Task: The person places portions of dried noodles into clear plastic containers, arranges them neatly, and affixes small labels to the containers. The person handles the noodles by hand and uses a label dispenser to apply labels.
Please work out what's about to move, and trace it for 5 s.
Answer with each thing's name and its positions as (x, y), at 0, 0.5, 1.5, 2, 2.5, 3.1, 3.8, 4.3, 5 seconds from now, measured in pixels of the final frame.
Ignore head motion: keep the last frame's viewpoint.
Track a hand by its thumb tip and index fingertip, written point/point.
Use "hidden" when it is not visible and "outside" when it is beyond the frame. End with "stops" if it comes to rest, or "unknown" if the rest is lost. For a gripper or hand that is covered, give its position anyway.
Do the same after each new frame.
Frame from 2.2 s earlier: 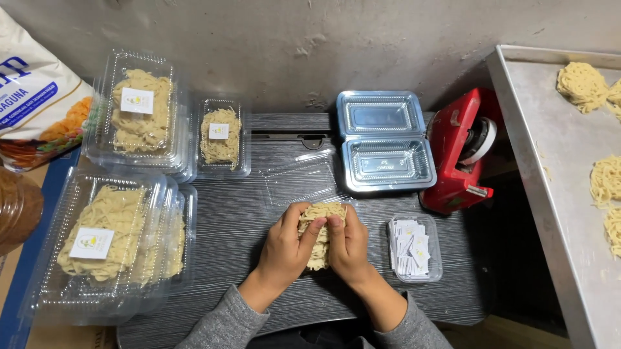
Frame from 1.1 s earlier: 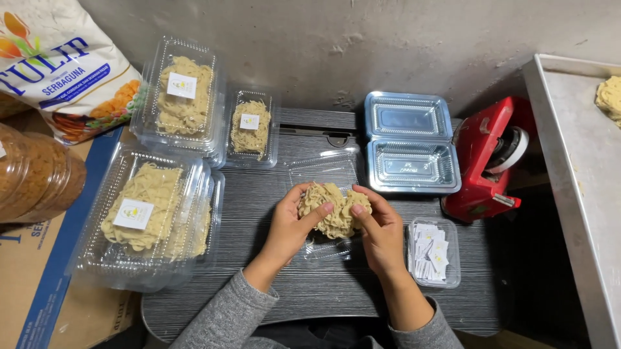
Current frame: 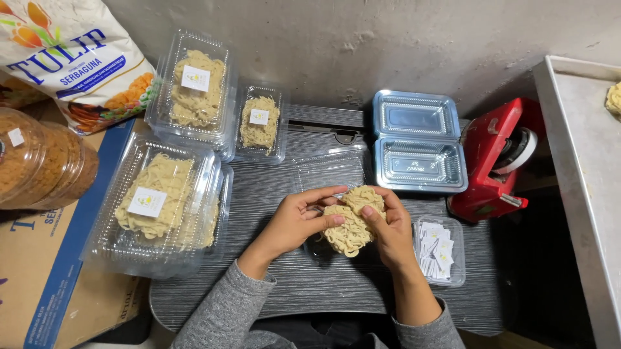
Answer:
clump of yellow dried noodles: (352, 220) (344, 220) (344, 236) (351, 252) (341, 240) (344, 247) (328, 227) (319, 220) (319, 222)
open clear plastic clamshell container: (337, 201) (337, 201) (337, 208) (339, 223) (339, 213) (339, 220) (334, 199) (330, 194) (329, 196)
left hand: (349, 222)/(346, 185) (341, 218)/(335, 180) (336, 225)/(346, 199) (342, 263)/(328, 227) (317, 265)/(321, 222) (323, 244)/(316, 225) (305, 212)/(316, 196) (298, 201)/(310, 191) (295, 199)/(309, 190)
right hand: (364, 205)/(366, 187) (358, 205)/(354, 192) (360, 228)/(358, 207) (358, 234)/(351, 214) (359, 233)/(356, 214) (354, 234)/(351, 219) (333, 221)/(328, 205) (317, 206)/(316, 201) (321, 206)/(320, 203)

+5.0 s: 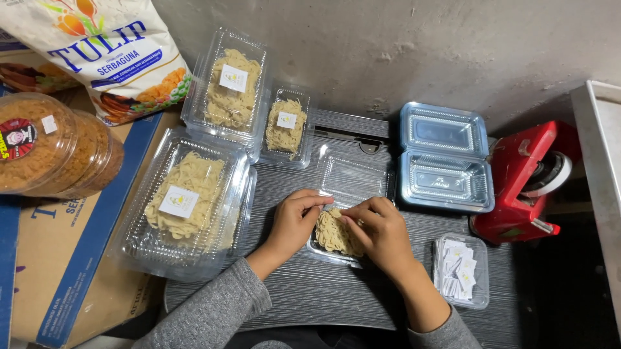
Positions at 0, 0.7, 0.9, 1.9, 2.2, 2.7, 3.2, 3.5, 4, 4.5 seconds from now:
left hand: (317, 207)/(332, 199) (318, 208)/(333, 200) (319, 209)/(333, 201) (317, 209)/(333, 201) (316, 209)/(333, 201) (316, 209)/(333, 202) (315, 209)/(333, 201) (321, 214)/(335, 209) (333, 220)/(331, 216) (336, 221)/(335, 214)
right hand: (345, 217)/(344, 213) (357, 216)/(360, 210) (356, 217)/(357, 213) (362, 215)/(365, 214) (357, 228)/(360, 220) (358, 229)/(357, 220) (358, 220)/(358, 218) (359, 219)/(360, 216) (361, 219)/(362, 218) (374, 225)/(370, 218)

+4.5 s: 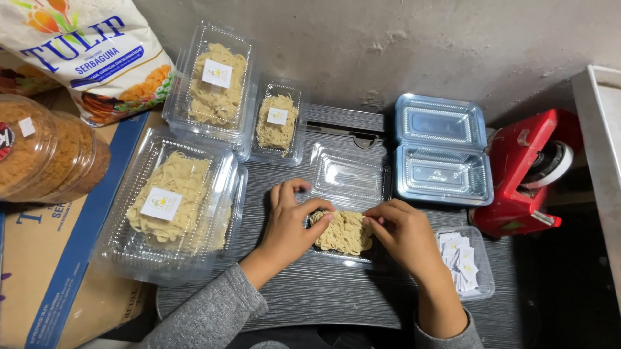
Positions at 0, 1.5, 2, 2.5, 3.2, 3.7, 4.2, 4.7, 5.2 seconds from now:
left hand: (330, 218)/(329, 211) (346, 224)/(340, 222) (345, 225)/(339, 221) (345, 225)/(340, 221) (344, 224)/(339, 222) (337, 221)/(331, 221) (334, 215)/(329, 219) (338, 225)/(330, 233) (350, 268)/(333, 249)
right hand: (369, 222)/(364, 215) (374, 234)/(377, 233) (379, 241)/(379, 236) (370, 234)/(372, 232) (374, 236)/(370, 229) (368, 234)/(364, 225) (378, 246)/(380, 244) (371, 227)/(364, 227) (370, 226)/(366, 220)

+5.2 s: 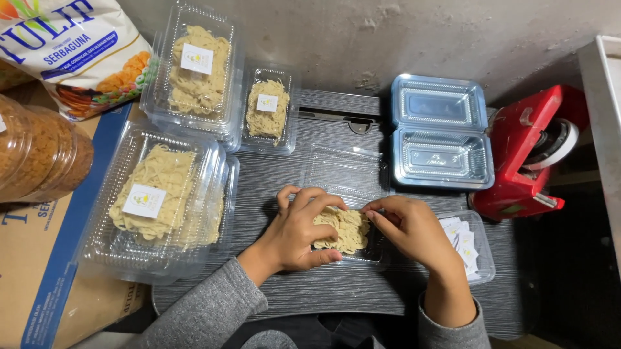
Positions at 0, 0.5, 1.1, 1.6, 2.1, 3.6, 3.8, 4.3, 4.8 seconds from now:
clump of yellow dried noodles: (340, 230) (338, 230) (338, 230) (339, 236) (339, 237) (335, 226) (336, 224) (334, 219) (336, 213)
open clear plastic clamshell container: (345, 205) (346, 204) (346, 205) (348, 208) (344, 212) (342, 202) (341, 200) (339, 195) (340, 188)
left hand: (347, 259)/(330, 239) (323, 217)/(318, 216) (326, 211)/(322, 212) (331, 211)/(319, 215) (343, 228)/(334, 223) (306, 194)/(322, 173) (303, 192)/(319, 172) (299, 188)/(313, 167) (313, 198)/(312, 161)
right hand: (367, 214)/(363, 208) (366, 217)/(360, 209) (359, 225)/(352, 211) (364, 231)/(362, 219) (363, 235)/(356, 220) (359, 222)/(355, 210) (363, 220)/(359, 210) (355, 213)/(352, 202) (356, 206)/(353, 196)

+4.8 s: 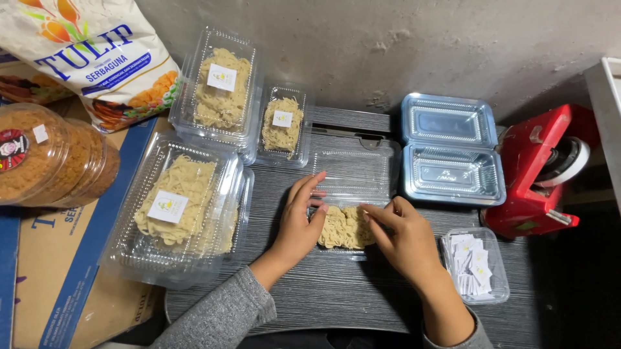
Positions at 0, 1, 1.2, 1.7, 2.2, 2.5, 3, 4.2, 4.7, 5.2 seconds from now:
open clear plastic clamshell container: (351, 201) (352, 201) (353, 202) (353, 205) (341, 194) (351, 202) (354, 205) (354, 205) (354, 207) (350, 209)
left hand: (324, 210)/(324, 174) (330, 205)/(328, 177) (336, 229)/(328, 179) (322, 214)/(330, 182) (304, 199)/(308, 170) (331, 220)/(335, 193) (327, 227)/(310, 210) (312, 240)/(335, 220) (323, 212)/(320, 209) (320, 202)/(311, 212)
right hand: (367, 219)/(364, 209) (363, 230)/(350, 218) (360, 238)/(347, 231) (379, 218)/(367, 212) (387, 214)/(385, 199) (456, 293)/(450, 281) (518, 325)/(516, 314) (486, 276)/(496, 263) (376, 238)/(381, 233) (360, 244)/(369, 236)

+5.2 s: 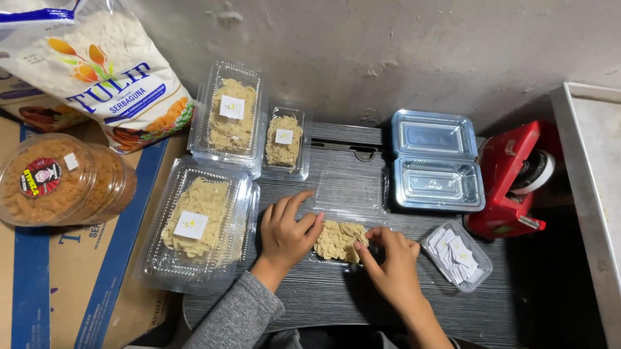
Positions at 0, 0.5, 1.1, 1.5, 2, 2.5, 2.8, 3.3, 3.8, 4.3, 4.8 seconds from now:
clump of yellow dried noodles: (341, 240) (352, 238) (349, 241) (355, 236) (352, 237) (354, 238) (360, 245) (363, 243) (360, 247) (358, 244) (353, 245)
left hand: (321, 211)/(313, 220) (321, 211)/(314, 217) (342, 246)/(329, 227) (342, 237)/(333, 216) (340, 241)/(336, 217) (338, 240)/(339, 221) (357, 244)/(353, 225) (350, 239)/(350, 217) (353, 238)/(352, 223) (346, 233)/(348, 218) (359, 245)/(352, 222)
right hand: (357, 247)/(366, 239) (367, 241)/(375, 223) (362, 249)/(364, 223) (368, 241)/(368, 220) (358, 245)/(364, 216) (362, 247)/(366, 219) (357, 248)/(366, 223) (364, 240)/(369, 226) (354, 240)/(357, 225) (361, 231)/(361, 221) (367, 234)/(364, 220)

